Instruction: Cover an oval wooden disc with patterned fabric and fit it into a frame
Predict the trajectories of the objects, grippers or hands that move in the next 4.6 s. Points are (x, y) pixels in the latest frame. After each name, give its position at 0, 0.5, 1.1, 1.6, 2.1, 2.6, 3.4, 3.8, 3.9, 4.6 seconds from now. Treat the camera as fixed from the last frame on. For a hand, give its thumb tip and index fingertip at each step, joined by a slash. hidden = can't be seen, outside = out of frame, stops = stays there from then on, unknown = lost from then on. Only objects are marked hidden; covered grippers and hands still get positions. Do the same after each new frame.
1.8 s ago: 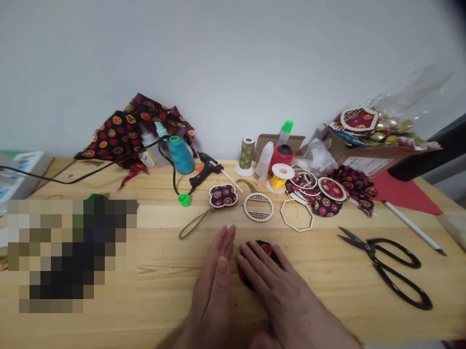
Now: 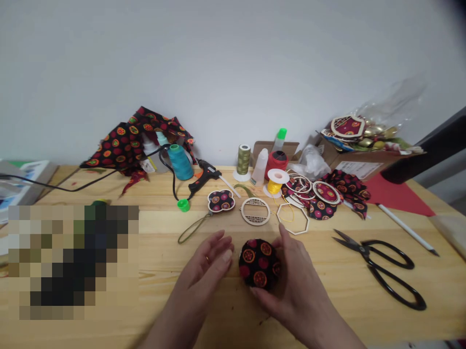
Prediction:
disc covered in black patterned fabric: (259, 265) (262, 276) (264, 293) (265, 279) (263, 272) (264, 268) (257, 280) (256, 283) (258, 284) (256, 302)
left hand: (226, 248)/(222, 233) (255, 268)/(261, 259) (260, 267)/(261, 265) (264, 277)/(268, 272) (262, 274)/(266, 273) (253, 263)/(260, 267) (248, 258)/(249, 256) (243, 256)/(248, 265) (245, 253)/(250, 254) (254, 263)/(254, 278)
right hand: (261, 279)/(279, 226) (278, 263)/(270, 246) (268, 271)/(268, 277) (272, 259)/(271, 265) (271, 259)/(269, 269) (270, 259)/(271, 270) (260, 280)/(257, 275) (259, 285)/(256, 278) (260, 285)/(257, 278) (263, 275)/(266, 284)

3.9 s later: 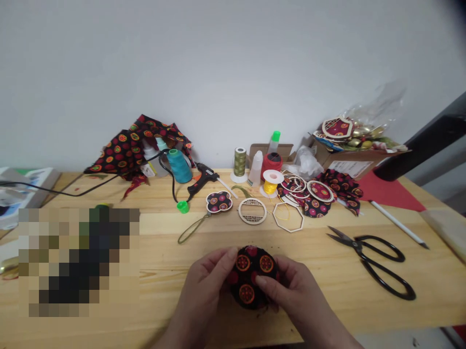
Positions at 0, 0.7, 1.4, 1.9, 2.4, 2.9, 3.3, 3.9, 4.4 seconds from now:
disc covered in black patterned fabric: (253, 277) (252, 294) (256, 287) (251, 276) (249, 277) (257, 284) (258, 287) stops
left hand: (241, 248)/(246, 251) (250, 258)/(250, 273) (245, 261)/(249, 278) (251, 274)/(257, 277) (248, 258)/(250, 257) (237, 255)/(251, 265) (266, 306)/(267, 290) (265, 281)/(265, 267) (253, 270)/(262, 271)
right hand: (255, 279)/(253, 272) (258, 268)/(261, 278) (257, 257)/(265, 271) (257, 247)/(259, 262) (250, 273)/(253, 272) (262, 279)/(260, 276) (265, 284)/(264, 281) (263, 285)/(261, 281) (262, 290)/(258, 282)

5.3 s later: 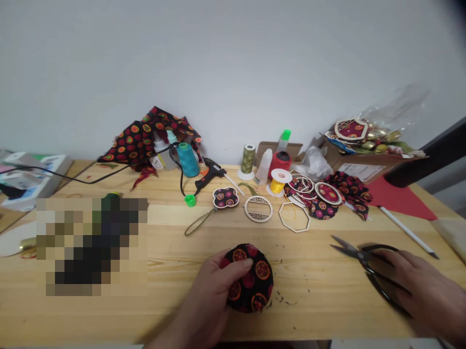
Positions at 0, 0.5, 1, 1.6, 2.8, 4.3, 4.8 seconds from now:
disc covered in black patterned fabric: (248, 278) (252, 284) (249, 287) (249, 287) (249, 288) (249, 295) (248, 294)
black scissors: (367, 261) (305, 281) (296, 280) (296, 279) (295, 280) (293, 282) (292, 282)
left hand: (255, 260)/(259, 259) (258, 263)/(261, 267) (256, 267)/(259, 271) (257, 267)/(259, 269) (259, 270)/(261, 269) (260, 276)/(261, 280) (258, 275)/(260, 277)
right hand: (385, 275)/(370, 255) (318, 296)/(312, 268) (315, 294)/(306, 274) (313, 296)/(307, 278) (315, 298)/(303, 279) (304, 295)/(302, 286) (310, 291)/(302, 285)

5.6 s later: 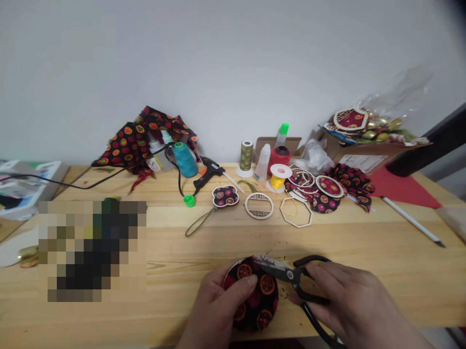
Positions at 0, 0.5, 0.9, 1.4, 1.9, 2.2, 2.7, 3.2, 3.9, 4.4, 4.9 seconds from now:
left hand: (260, 276)/(263, 279) (256, 266)/(264, 269) (257, 266)/(264, 268) (257, 267)/(264, 269) (256, 270)/(262, 274) (257, 270)/(262, 266) (256, 270)/(262, 272) (256, 269)/(262, 273) (255, 268)/(261, 274) (255, 268)/(261, 273) (256, 267)/(263, 270)
right hand: (307, 293)/(307, 285) (307, 292)/(309, 288) (310, 298)/(313, 291) (308, 297)/(308, 289) (308, 301)/(312, 297) (303, 305)/(308, 296) (307, 305)/(312, 299) (309, 303)/(308, 296) (302, 296)/(310, 295) (310, 284)/(305, 277) (309, 290)/(308, 282)

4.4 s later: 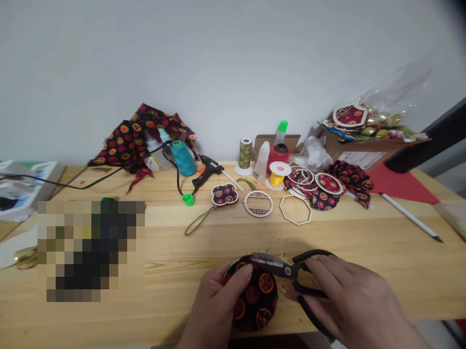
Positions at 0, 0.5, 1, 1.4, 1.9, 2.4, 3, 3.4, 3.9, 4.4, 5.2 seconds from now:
black scissors: (295, 274) (298, 274) (297, 277) (297, 277) (296, 278) (294, 277) (294, 277) (293, 278) (291, 280) stops
right hand: (310, 280)/(305, 274) (309, 286)/(308, 278) (303, 293)/(309, 286) (302, 291)/(308, 287) (300, 295)/(309, 287) (300, 292)/(307, 292) (304, 284)/(306, 288) (309, 285)/(306, 290) (304, 296)/(306, 298) (303, 305)/(303, 301) (308, 299)/(309, 300)

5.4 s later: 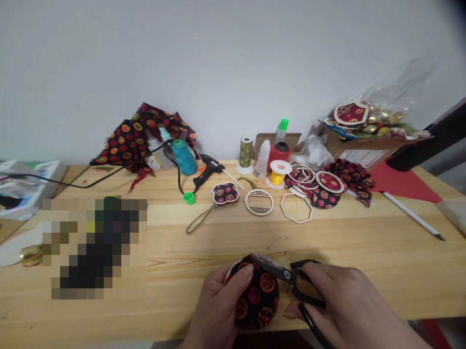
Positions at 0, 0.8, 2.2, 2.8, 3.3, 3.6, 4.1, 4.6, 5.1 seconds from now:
disc covered in black patterned fabric: (252, 292) (248, 273) stops
black scissors: (293, 279) (291, 262) (284, 258) (281, 258) (281, 258) (288, 256) stops
left hand: (257, 266)/(262, 272) (254, 248)/(261, 251) (252, 253)/(260, 250) (251, 253)/(259, 251) (251, 253)/(258, 256) (250, 252)/(256, 258) (249, 252)/(257, 248) stops
right hand: (307, 298)/(308, 296) (293, 279)/(306, 271) (291, 270)/(295, 265) (291, 271)/(290, 265) (290, 272)/(294, 273) (285, 275)/(299, 268) (293, 275)/(297, 267) (293, 266)/(298, 263) (294, 264)/(297, 263)

